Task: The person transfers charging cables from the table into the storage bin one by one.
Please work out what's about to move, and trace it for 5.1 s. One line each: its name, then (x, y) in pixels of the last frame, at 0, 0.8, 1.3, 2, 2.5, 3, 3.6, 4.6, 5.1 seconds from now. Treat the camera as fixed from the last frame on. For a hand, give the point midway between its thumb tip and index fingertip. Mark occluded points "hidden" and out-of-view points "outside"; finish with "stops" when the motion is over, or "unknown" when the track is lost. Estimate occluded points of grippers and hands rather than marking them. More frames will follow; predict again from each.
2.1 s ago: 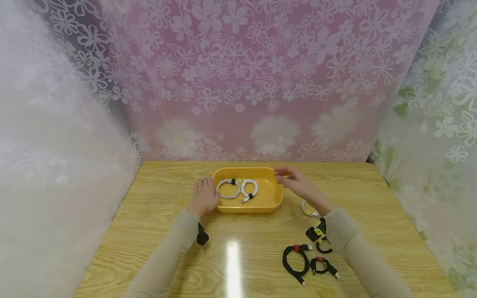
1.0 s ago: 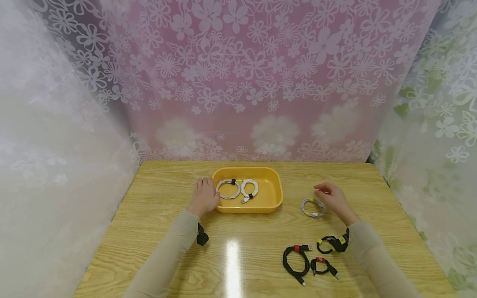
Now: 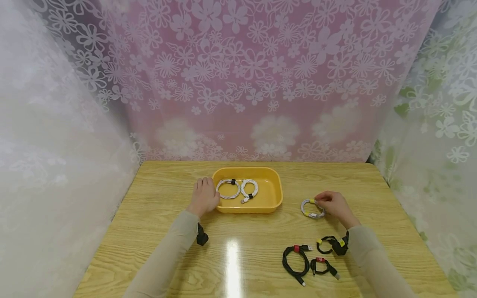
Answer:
light gray coiled cable with yellow ties: (313, 208) (312, 207) (310, 203) (305, 198) (299, 193) (290, 189) (275, 188) (265, 197) (263, 199)
right hand: (319, 200) (319, 199) (319, 196) (314, 190) (307, 186) (298, 182) (284, 179) (271, 188) (269, 192)

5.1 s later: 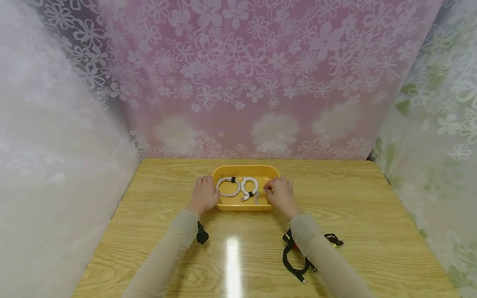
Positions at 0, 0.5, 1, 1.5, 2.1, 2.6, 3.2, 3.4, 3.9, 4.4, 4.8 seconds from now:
right hand: (269, 190) (270, 190) (270, 191) (269, 188) (281, 191) (296, 209) (295, 237) (296, 242) (295, 246) (297, 243) (297, 238)

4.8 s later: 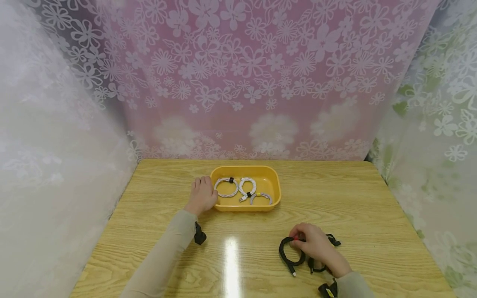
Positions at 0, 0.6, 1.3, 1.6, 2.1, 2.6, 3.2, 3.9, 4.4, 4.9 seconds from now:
large black coiled cable with red tie: (292, 252) (287, 239) (281, 218) (278, 205) (271, 191) (263, 184) (255, 184) stops
right hand: (294, 239) (294, 226) (287, 207) (285, 196) (278, 184) (271, 177) (263, 175) (265, 177) (267, 180) (266, 183)

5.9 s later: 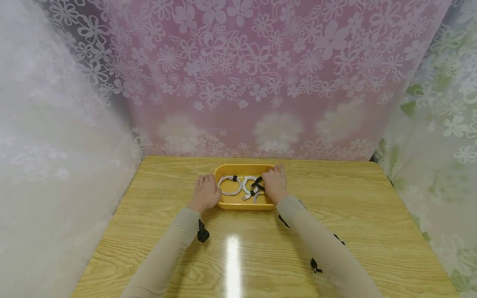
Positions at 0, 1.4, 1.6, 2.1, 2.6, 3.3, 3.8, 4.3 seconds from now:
right hand: (272, 182) (272, 181) (272, 182) (274, 179) (284, 178) (308, 195) (323, 213) (331, 232)

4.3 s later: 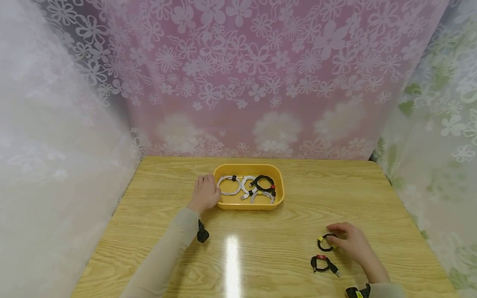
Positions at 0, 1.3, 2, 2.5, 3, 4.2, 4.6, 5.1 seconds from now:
black coiled cable with yellow ties: (328, 242) (324, 237) (319, 228) (303, 214) (279, 197) (233, 192) (230, 197) (229, 199)
right hand: (330, 232) (334, 232) (328, 224) (312, 209) (288, 193) (241, 187) (235, 192) (235, 194)

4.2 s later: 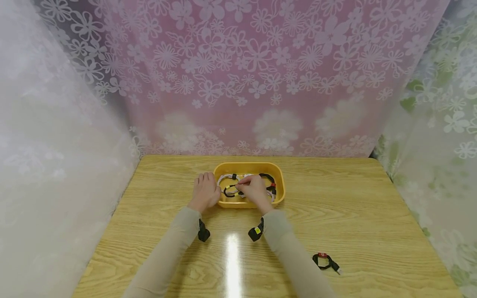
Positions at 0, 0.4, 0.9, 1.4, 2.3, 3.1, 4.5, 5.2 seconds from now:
right hand: (242, 185) (235, 190) (235, 192) (235, 193) (234, 190) (280, 185) (332, 252) (329, 254)

